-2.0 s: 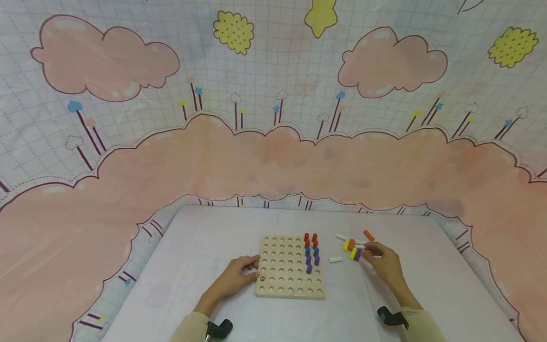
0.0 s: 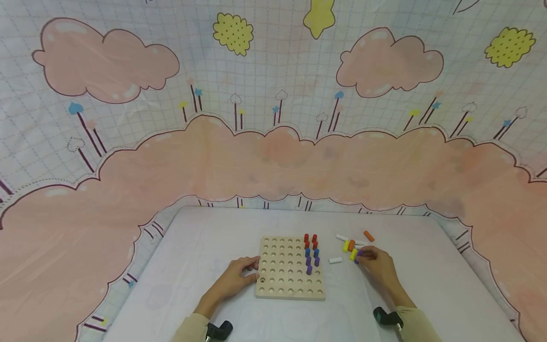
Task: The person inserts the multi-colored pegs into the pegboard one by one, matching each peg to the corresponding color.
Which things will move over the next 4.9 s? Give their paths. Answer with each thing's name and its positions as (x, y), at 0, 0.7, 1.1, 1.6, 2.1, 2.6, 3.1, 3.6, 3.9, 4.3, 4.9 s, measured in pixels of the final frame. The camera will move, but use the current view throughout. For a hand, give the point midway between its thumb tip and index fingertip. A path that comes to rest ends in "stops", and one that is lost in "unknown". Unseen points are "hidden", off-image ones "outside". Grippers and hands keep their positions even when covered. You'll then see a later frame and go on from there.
purple peg: (360, 255) (359, 250) (354, 250) (345, 255) (338, 259) (328, 262) (322, 266) stops
right hand: (354, 255) (352, 251) (346, 252) (337, 257) (330, 261) (320, 265) (315, 268) stops

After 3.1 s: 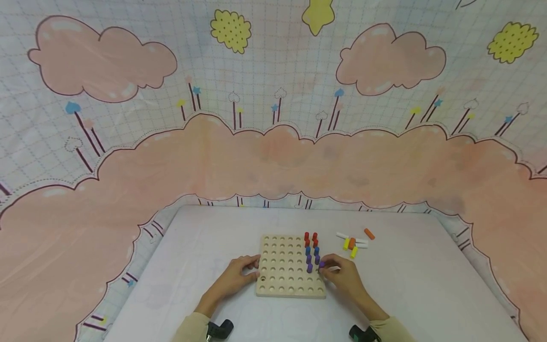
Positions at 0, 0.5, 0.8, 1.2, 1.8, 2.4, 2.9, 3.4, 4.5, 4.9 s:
right hand: (315, 266) (312, 266) (312, 266) (312, 266) (312, 267) (328, 256) (342, 249) (349, 248) (362, 245) (361, 245)

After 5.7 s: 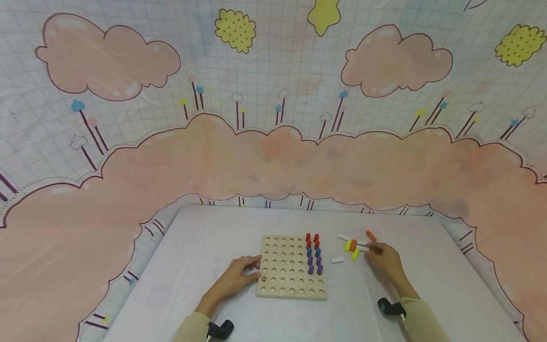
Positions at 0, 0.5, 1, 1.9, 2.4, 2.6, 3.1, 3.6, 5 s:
white peg: (363, 249) (363, 249) (370, 246) (362, 245) (353, 247) (349, 249) (343, 252) (337, 258) (318, 279)
right hand: (361, 251) (361, 252) (365, 247) (354, 244) (345, 247) (341, 249) (335, 252) (329, 259) (311, 280)

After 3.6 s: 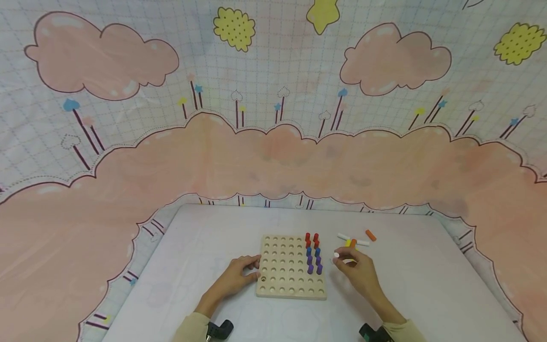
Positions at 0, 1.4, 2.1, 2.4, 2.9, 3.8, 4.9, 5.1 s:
white peg: (337, 256) (318, 277) (313, 268) (313, 269) stops
right hand: (329, 257) (311, 278) (307, 269) (306, 270) (304, 274) (320, 257) (334, 250) (333, 250)

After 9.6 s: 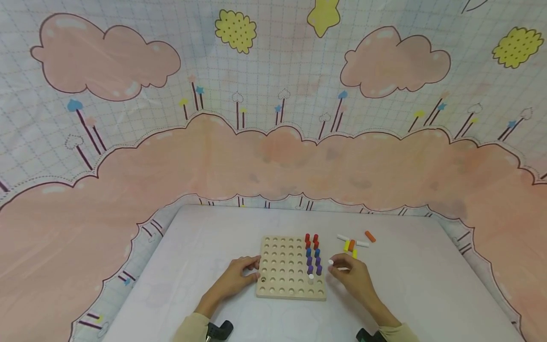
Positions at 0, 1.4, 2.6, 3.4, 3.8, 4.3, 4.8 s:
white peg: (331, 262) (322, 275) (321, 279) stops
right hand: (324, 264) (315, 277) (321, 273) (335, 255) (340, 252) (348, 249) (357, 244)

